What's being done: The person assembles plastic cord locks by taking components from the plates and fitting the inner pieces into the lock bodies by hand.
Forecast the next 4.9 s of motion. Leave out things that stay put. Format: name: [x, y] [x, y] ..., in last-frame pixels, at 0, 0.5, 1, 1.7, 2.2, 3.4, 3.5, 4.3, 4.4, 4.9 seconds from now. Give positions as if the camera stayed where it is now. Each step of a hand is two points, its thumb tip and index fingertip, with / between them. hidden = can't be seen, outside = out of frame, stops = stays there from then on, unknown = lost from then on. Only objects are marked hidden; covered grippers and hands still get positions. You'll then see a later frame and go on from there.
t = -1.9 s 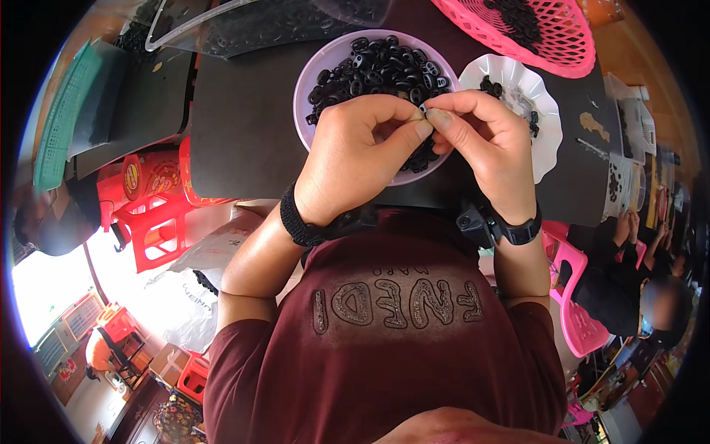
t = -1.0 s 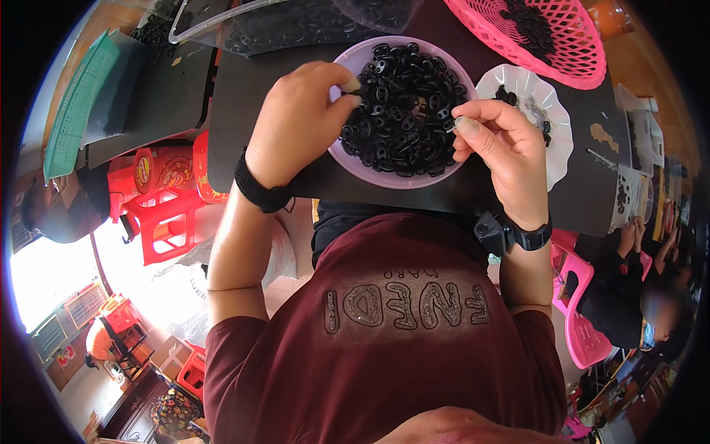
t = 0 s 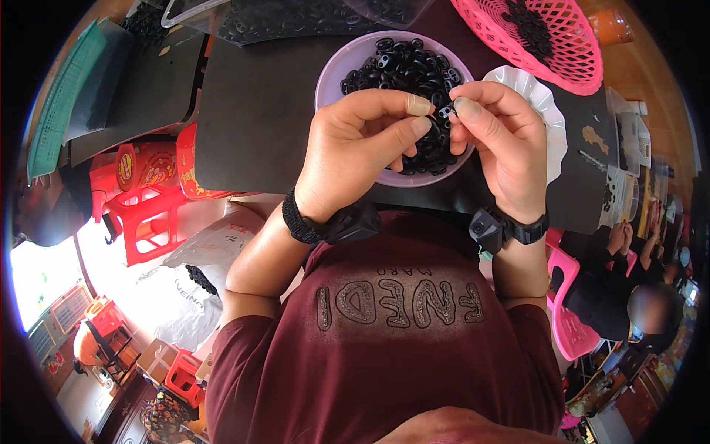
black cord lock plunger: [446, 110] [433, 106] [429, 106] hidden hidden hidden hidden hidden hidden hidden
black oval cord lock body: [429, 118] [427, 113] [426, 111] [430, 108] [433, 114] [462, 94] [488, 83] hidden hidden hidden
left hand: [422, 124]/[424, 107] [417, 122]/[417, 106] [413, 118]/[415, 103] [408, 104]/[412, 90] [412, 111]/[416, 96] [411, 102]/[418, 84] [407, 96]/[414, 76] [385, 90]/[390, 74] [388, 91]/[391, 74] [401, 132]/[399, 109]
right hand: [469, 105]/[455, 92] [451, 111]/[443, 100] [444, 110]/[436, 98] [436, 123]/[435, 82] [436, 130]/[441, 96] [466, 110]/[470, 86] [487, 94]/[493, 71] [440, 106]/[437, 99] [438, 105]/[436, 98] [464, 122]/[455, 116]

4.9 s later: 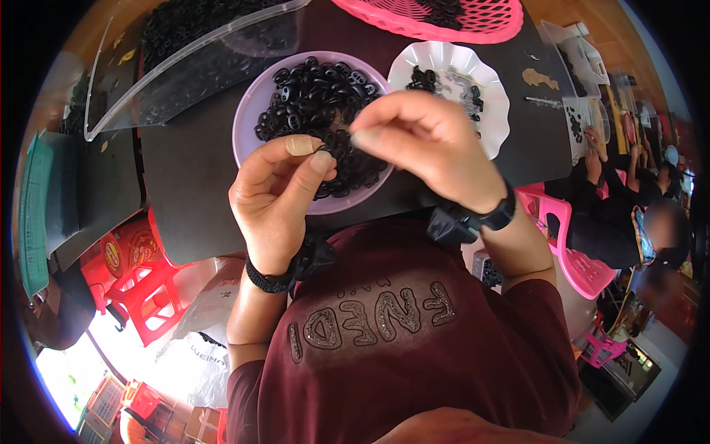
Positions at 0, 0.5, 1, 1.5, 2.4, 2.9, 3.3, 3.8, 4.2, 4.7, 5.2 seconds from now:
black cord lock plunger: [325, 149] [327, 143] [330, 142] [340, 135] [341, 130] [335, 130] [334, 131] [337, 133] [337, 134] [335, 134] [372, 121]
left hand: [319, 161]/[309, 141] [320, 156]/[312, 133] [322, 157]/[314, 134] [326, 142]/[324, 122] [327, 139]/[326, 125] [324, 138]/[322, 122] [322, 140]/[322, 125] [322, 142]/[321, 130] [323, 142]/[323, 129] [325, 138]/[318, 118] [317, 161]/[326, 142]
right hand: [372, 130]/[364, 126] [463, 80]/[460, 80] [457, 78]/[455, 78] [435, 111]/[432, 106] [361, 140]/[364, 126] [358, 139]/[362, 129] [358, 142]/[360, 130] [358, 141]/[358, 129] [358, 139]/[356, 128] [345, 137]/[340, 126] [383, 112]/[371, 109]

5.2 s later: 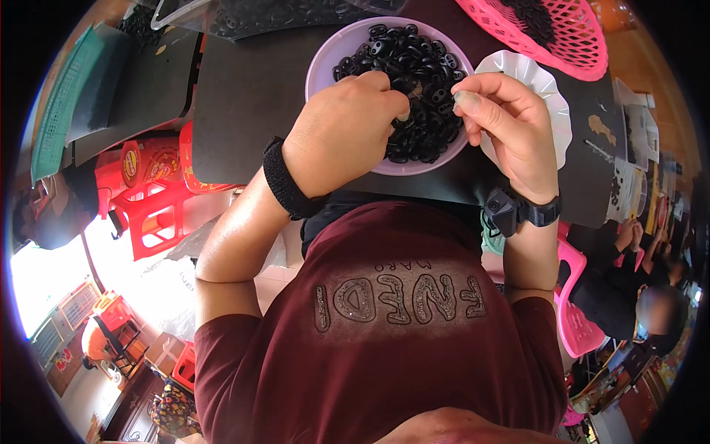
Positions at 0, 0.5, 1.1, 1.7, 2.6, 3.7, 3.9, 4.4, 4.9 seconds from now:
black cord lock plunger: [455, 101] [450, 111] [454, 98] [423, 110] [418, 101] hidden hidden hidden hidden
black oval cord lock body: hidden [419, 105] [407, 96] [403, 90] [413, 120] [416, 121] [420, 122] [422, 132] hidden
left hand: [383, 123]/[397, 108] [408, 107]/[413, 98] [399, 94]/[413, 82] [407, 128]/[408, 75] [404, 134]/[396, 102] [404, 126]/[389, 111] [405, 128]/[388, 114] [406, 129]/[390, 109] [377, 86]/[373, 80]
right hand: [469, 97]/[457, 91] [464, 109]/[445, 99] [474, 89]/[450, 86] [437, 106]/[428, 95] [433, 106]/[428, 91] [419, 142]/[420, 105] [423, 144]/[422, 106] [417, 143]/[421, 118] [552, 32]/[556, 9]

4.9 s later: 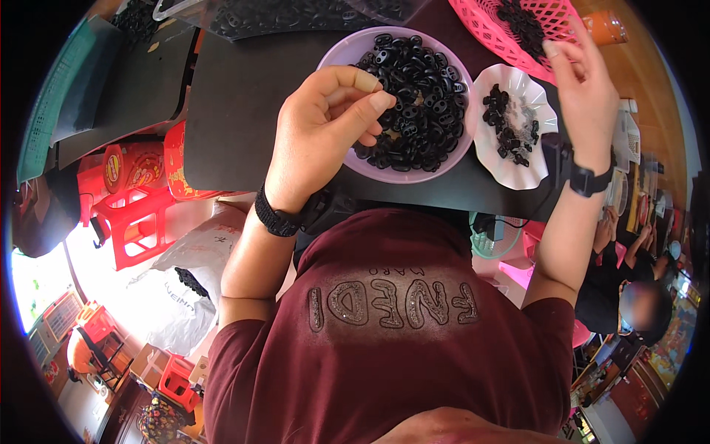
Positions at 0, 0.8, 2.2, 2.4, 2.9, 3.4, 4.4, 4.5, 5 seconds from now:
black cord lock plunger: hidden hidden [385, 87] [384, 88] [395, 90] [380, 95] [378, 101] stops
left hand: [381, 96]/[376, 89] [379, 97]/[376, 92] [374, 89]/[368, 76] [375, 89]/[367, 76] [382, 92]/[377, 77] [366, 93]/[364, 78] unknown
right hand: [546, 48]/[551, 26] [437, 94]/[433, 86] [429, 139]/[422, 131] [441, 110]/[433, 106] [423, 132]/[420, 122] [535, 117]/[531, 112] [527, 119]/[523, 113] [524, 120]/[519, 113] [517, 114]/[516, 112]

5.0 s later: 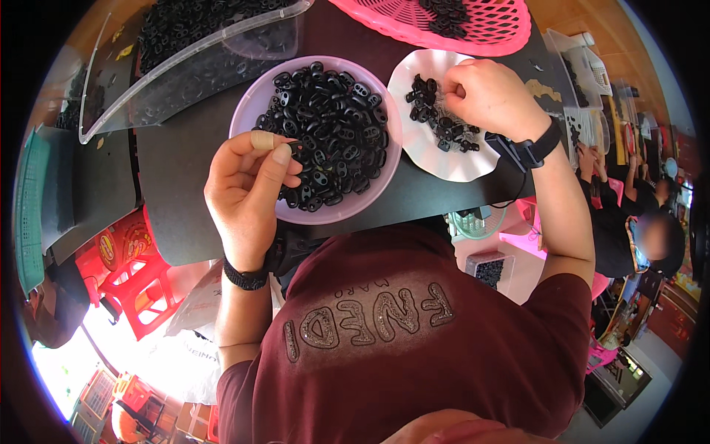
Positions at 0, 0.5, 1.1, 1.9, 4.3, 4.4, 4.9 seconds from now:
black cord lock plunger: [295, 145] [303, 132] [281, 155] [292, 132] [307, 141] [309, 142] [386, 106]
left hand: [280, 151]/[273, 137] [276, 145]/[270, 132] [264, 158]/[257, 145] [276, 142]/[264, 117] [313, 159]/[292, 132] [316, 161]/[293, 126] [292, 148]/[291, 126]
right hand: [457, 96]/[457, 93] [586, 222]/[568, 243] [335, 443]/[356, 423] [313, 150]/[309, 145] [316, 140]/[312, 139] [322, 141]/[318, 139] [401, 103]/[388, 100]

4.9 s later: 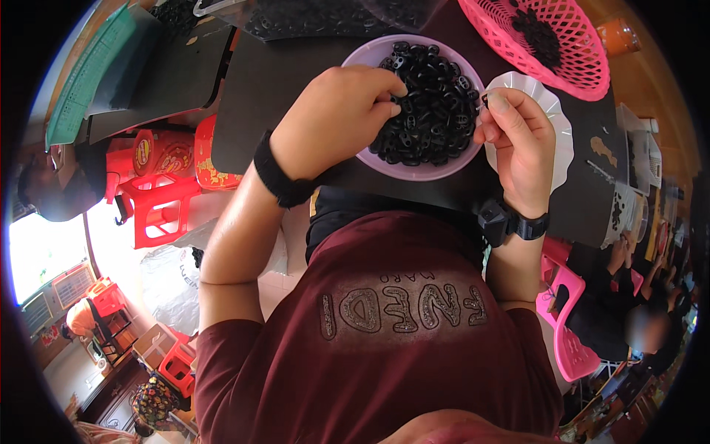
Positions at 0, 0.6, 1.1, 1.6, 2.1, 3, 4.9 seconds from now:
black cord lock plunger: [486, 99] [493, 116] [486, 121] [481, 117] [483, 103] [481, 108] [419, 114]
black oval cord lock body: hidden hidden hidden hidden hidden [437, 106] [417, 124]
left hand: [392, 103]/[398, 86] [407, 124]/[410, 110] [407, 128]/[404, 116] [407, 116]/[407, 109] [398, 103]/[402, 90] [427, 113]/[427, 95] [412, 136]/[404, 120]
right hand: [500, 100]/[488, 95] [507, 117]/[494, 112] [497, 123]/[486, 116] [493, 120]/[480, 115] [495, 107]/[480, 101] [492, 109]/[479, 105] [431, 114]/[426, 105]

